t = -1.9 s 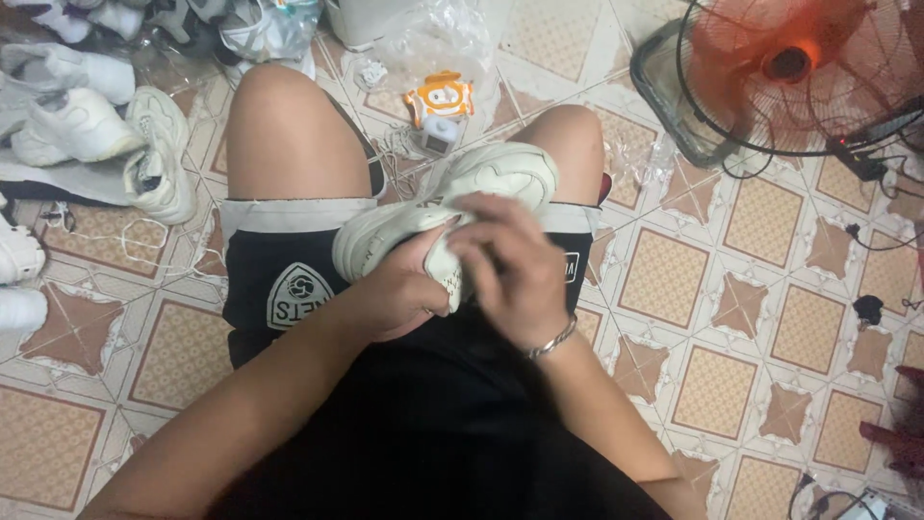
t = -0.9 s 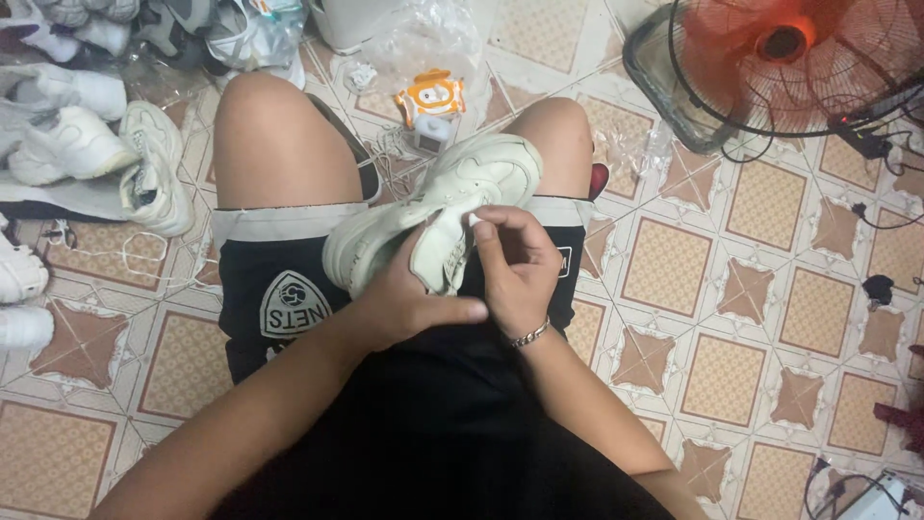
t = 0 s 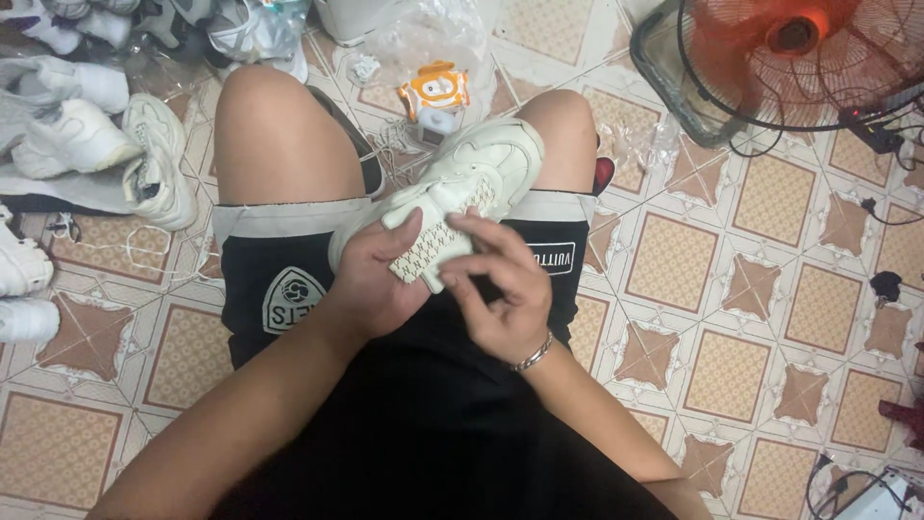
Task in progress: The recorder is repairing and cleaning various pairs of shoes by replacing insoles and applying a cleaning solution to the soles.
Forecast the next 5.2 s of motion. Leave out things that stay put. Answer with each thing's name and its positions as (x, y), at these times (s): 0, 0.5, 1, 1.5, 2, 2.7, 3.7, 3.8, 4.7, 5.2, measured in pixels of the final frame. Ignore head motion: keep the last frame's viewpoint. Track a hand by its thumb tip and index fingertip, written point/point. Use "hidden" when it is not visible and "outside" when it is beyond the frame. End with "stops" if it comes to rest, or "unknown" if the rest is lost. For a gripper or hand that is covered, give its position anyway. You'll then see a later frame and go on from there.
cream NY sneaker: (443, 198) (444, 200) (454, 205) (454, 201) (447, 214) (431, 239) (424, 253) (425, 250) (432, 277) (428, 276)
small white cleaning pad: hidden hidden hidden hidden (572, 217) (539, 194) (532, 203) (545, 211) (560, 233) (563, 238)
left hand: (415, 210)/(460, 186) (417, 208)/(460, 187) (427, 211)/(466, 185) (438, 211)/(481, 189) (416, 209)/(464, 194) (455, 243)/(488, 241) (470, 274)/(495, 269) (466, 274)/(493, 272) (519, 341)/(528, 257) (525, 337)/(527, 258)
right hand: (448, 267)/(449, 262) (458, 253)/(462, 247) (471, 266)/(471, 262) (478, 270)/(477, 263) (573, 224)/(572, 220) (540, 201)/(544, 194) (545, 208)/(547, 204) (550, 214)/(551, 210) (572, 235)/(571, 231) (568, 240)/(570, 236)

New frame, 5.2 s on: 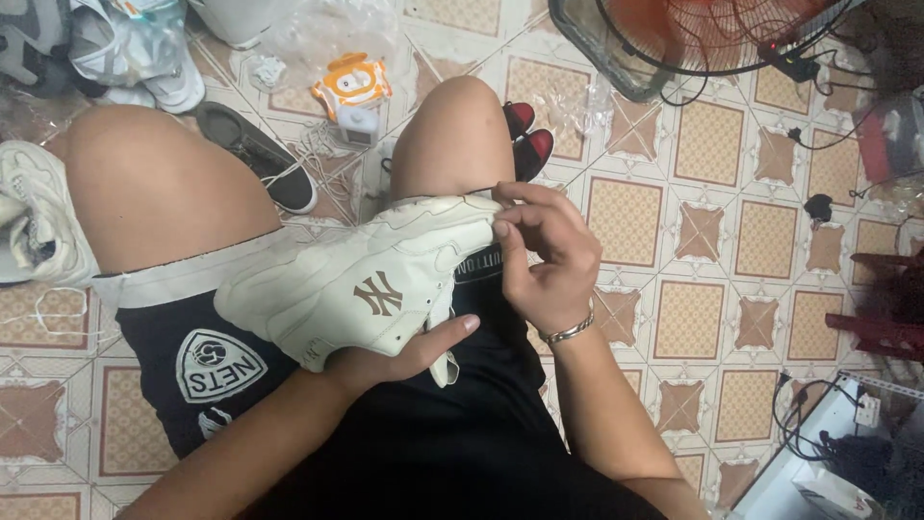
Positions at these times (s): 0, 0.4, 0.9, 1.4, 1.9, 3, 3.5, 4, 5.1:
cream NY sneaker: (361, 283) (364, 286) (354, 262) (355, 253) (352, 257) (357, 264) stops
small white cleaning pad: (492, 218) (494, 217) (532, 197) (508, 202) (464, 197) hidden hidden hidden hidden
left hand: (474, 325)/(461, 245) (474, 321)/(461, 249) (456, 258)/(455, 225) (442, 216)/(450, 201) (445, 221)/(459, 202) (450, 229)/(460, 210) (453, 232)/(464, 210) stops
right hand: (498, 219)/(499, 215) (501, 219)/(501, 216) (534, 202)/(535, 200) (511, 211)/(522, 197) (466, 199)/(476, 192) (471, 199)/(475, 196) (463, 202)/(469, 201) (471, 199)/(478, 199) (468, 221)/(468, 208)

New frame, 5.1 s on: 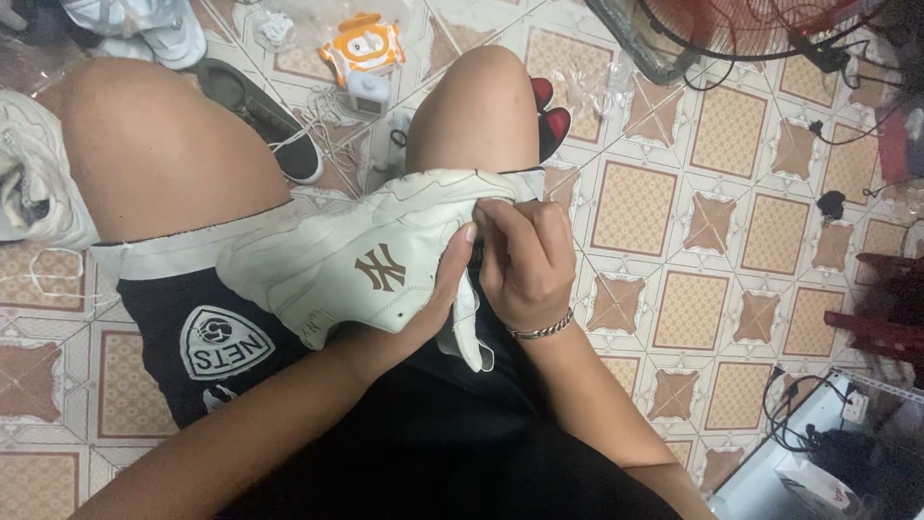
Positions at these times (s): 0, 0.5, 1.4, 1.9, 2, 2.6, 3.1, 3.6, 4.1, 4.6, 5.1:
cream NY sneaker: (364, 257) (364, 259) (369, 251) (299, 216) (322, 224) (378, 243) (375, 242) (379, 248) (381, 248) stops
small white cleaning pad: hidden hidden hidden (531, 226) (528, 236) (489, 285) (474, 308) (468, 335) (472, 323) (476, 318) (481, 323)
left hand: (473, 226)/(487, 205) (474, 232)/(484, 217) (468, 249)/(482, 221) (430, 279)/(435, 240) (421, 306)/(424, 257) (452, 370)/(432, 310) (445, 368)/(452, 302) (442, 379)/(457, 304) (441, 381)/(449, 311) (443, 380)/(449, 309) (448, 383)/(457, 309)
right hand: (485, 213)/(489, 200) (493, 214)/(496, 205) (484, 226)/(502, 173) (531, 236)/(525, 196) (526, 244)/(525, 213) (496, 295)/(498, 277) (481, 310)/(478, 299) (474, 327)/(476, 327) (476, 319)/(481, 316) (480, 331)/(488, 328) (486, 315)/(488, 312)

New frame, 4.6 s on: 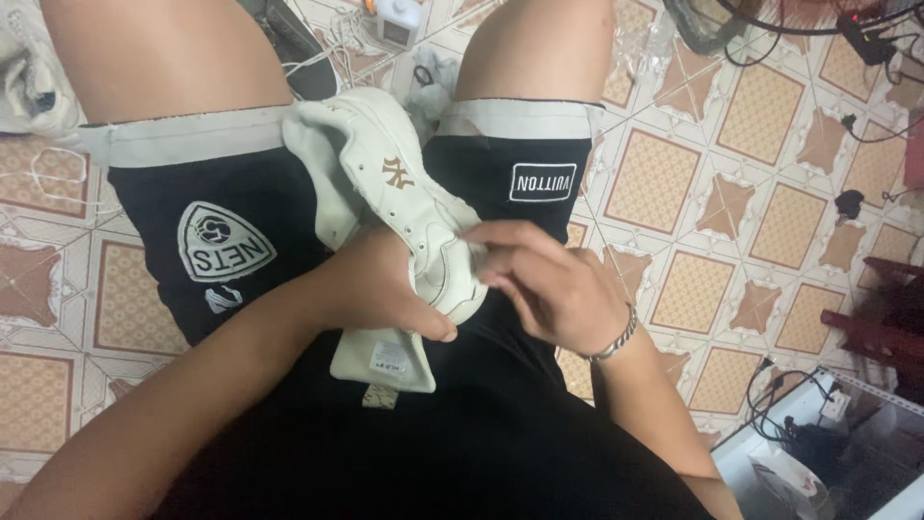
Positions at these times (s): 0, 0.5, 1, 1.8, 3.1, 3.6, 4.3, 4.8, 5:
small white cleaning pad: (478, 274) (482, 280) (487, 282) (493, 291) (498, 290) (509, 291) (509, 278) (491, 291) (497, 281)
left hand: (439, 337)/(451, 270) (444, 339)/(459, 269) (453, 337)/(466, 257) (461, 328)/(461, 261) (463, 328)/(460, 260) (459, 336)/(455, 265) (481, 351)/(478, 250) (465, 338)/(483, 248) (463, 341)/(474, 261)
right hand: (481, 288)/(489, 285) (488, 273)/(491, 270) (498, 275)/(498, 274) (509, 292)/(501, 286) (508, 292)/(497, 287) (520, 293)/(509, 294) (517, 282)/(521, 265) (502, 291)/(498, 284) (502, 280)/(500, 280)

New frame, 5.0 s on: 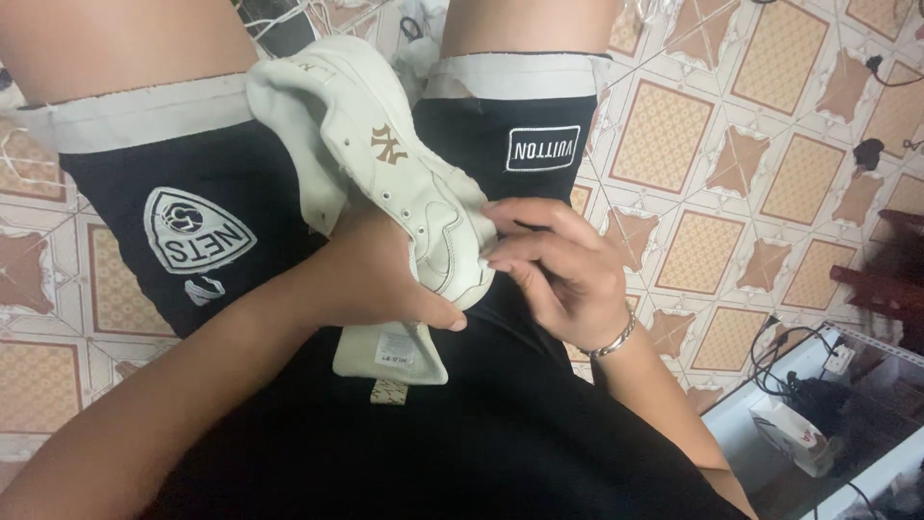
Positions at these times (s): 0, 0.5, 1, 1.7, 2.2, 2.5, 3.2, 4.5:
small white cleaning pad: (487, 261) (483, 280) (479, 286) (482, 271) (479, 288) (474, 290) (482, 274) (477, 286)
right hand: (492, 261)/(490, 261) (487, 275)/(488, 275) (489, 271)/(488, 274) (485, 277)/(488, 278) (481, 285)/(489, 281) (478, 287)/(490, 285) (488, 272)/(489, 276) (484, 287)/(484, 287)

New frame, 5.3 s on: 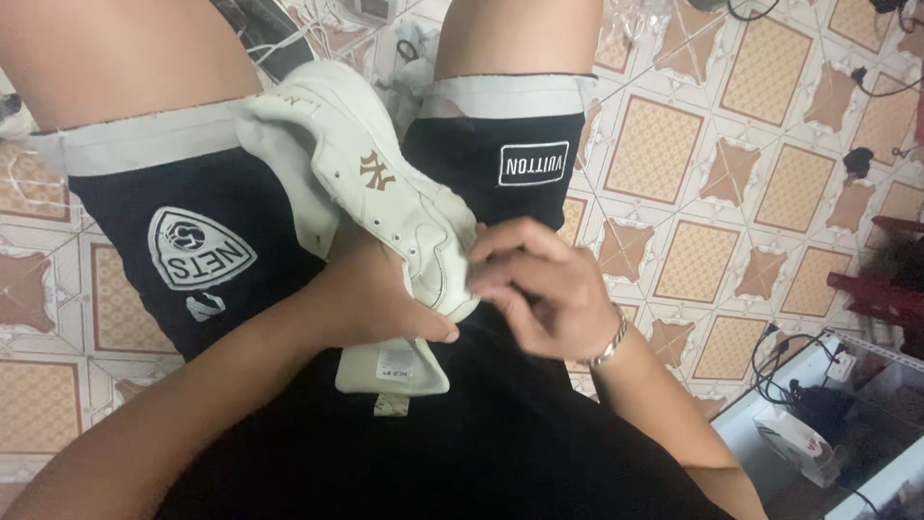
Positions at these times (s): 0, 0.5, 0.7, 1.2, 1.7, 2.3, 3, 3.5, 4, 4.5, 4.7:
cream NY sneaker: (367, 188) (368, 193) (367, 194) (372, 195) (375, 195) (372, 190) (356, 188) (304, 191) (315, 178) (308, 173) (302, 170)
small white cleaning pad: (471, 289) (467, 299) (465, 296) (468, 291) (471, 292) (483, 294) (538, 259) (512, 209) (479, 206) (469, 208) (462, 211)
left hand: (447, 338)/(459, 255) (444, 337)/(458, 248) (444, 335)/(451, 255) (444, 337)/(450, 259) (445, 337)/(450, 260) (448, 341)/(450, 276) (458, 332)/(449, 260) (450, 253)/(433, 219) (448, 224)/(457, 209) (434, 200)/(447, 184) (430, 197)/(443, 182)
right hand: (475, 288)/(476, 289) (479, 288)/(478, 299) (476, 287)/(475, 287) (480, 289)/(478, 289) (483, 292)/(479, 291) (500, 295)/(493, 289) (531, 265)/(527, 261) (519, 218)/(524, 202) (487, 205)/(488, 201) (478, 205)/(476, 207) (477, 205)/(475, 208)

